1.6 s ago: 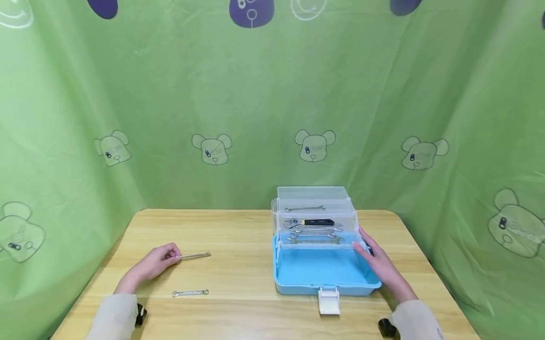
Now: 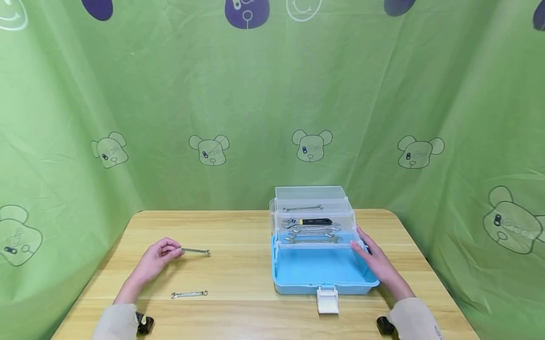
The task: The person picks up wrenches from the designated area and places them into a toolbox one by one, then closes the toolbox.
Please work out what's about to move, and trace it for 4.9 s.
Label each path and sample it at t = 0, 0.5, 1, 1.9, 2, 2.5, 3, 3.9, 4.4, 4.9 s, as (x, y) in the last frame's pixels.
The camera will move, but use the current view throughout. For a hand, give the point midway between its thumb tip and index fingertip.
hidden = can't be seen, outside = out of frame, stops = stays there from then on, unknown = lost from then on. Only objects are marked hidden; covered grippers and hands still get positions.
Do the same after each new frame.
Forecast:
small silver wrench: (192, 250) (196, 236) (207, 230) (247, 212) (254, 211) (282, 208) (290, 210) (293, 210) stops
left hand: (195, 249) (196, 238) (208, 232) (249, 215) (256, 213) (281, 208) (293, 209) (303, 208) stops

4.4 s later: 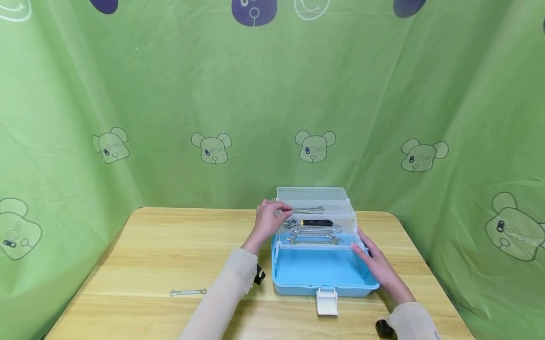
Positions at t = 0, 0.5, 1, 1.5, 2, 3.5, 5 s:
small silver wrench: (188, 292) (188, 292) (188, 292) (188, 292) (188, 292) (195, 278) (197, 277)
left hand: (306, 210) (304, 211) (285, 213) (247, 226) (210, 260) (207, 275) (199, 282)

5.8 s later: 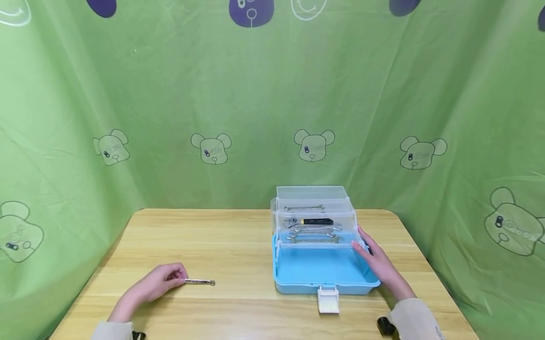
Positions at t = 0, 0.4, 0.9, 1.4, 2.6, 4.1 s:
small silver wrench: (198, 281) (198, 276) (198, 275) (200, 266) (212, 236) (273, 211)
left hand: (201, 278) (201, 273) (201, 271) (203, 261) (212, 237) (272, 211)

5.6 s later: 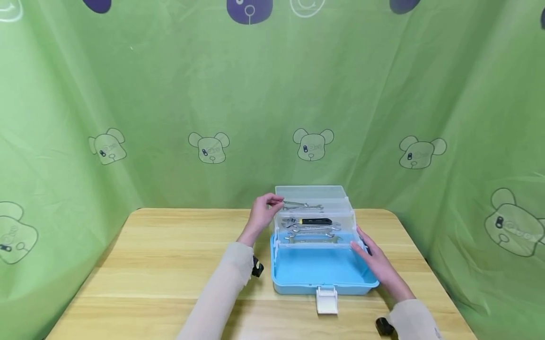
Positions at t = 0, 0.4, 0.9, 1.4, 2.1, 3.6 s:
left hand: (297, 201) (298, 199) (298, 199) (295, 205) (289, 232) (283, 203)

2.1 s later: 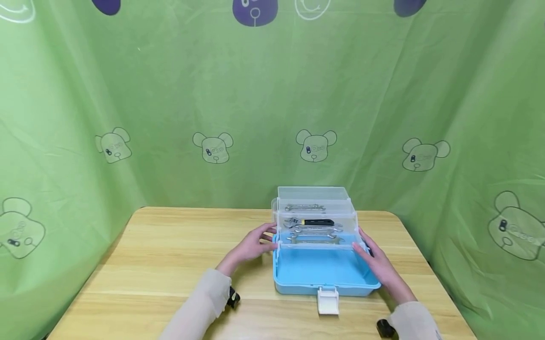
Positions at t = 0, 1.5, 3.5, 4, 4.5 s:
left hand: (291, 232) (286, 204) (286, 213) (287, 207) (286, 200)

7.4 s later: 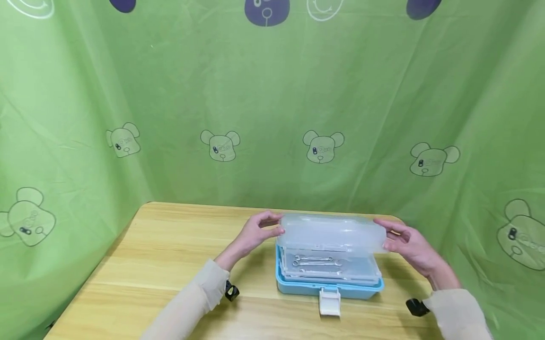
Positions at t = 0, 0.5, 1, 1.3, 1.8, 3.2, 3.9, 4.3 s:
blue toolbox with clear lid: (330, 256) (323, 244) (319, 238) (317, 235) stops
right hand: (390, 231) (383, 232) (376, 231) (371, 230) stops

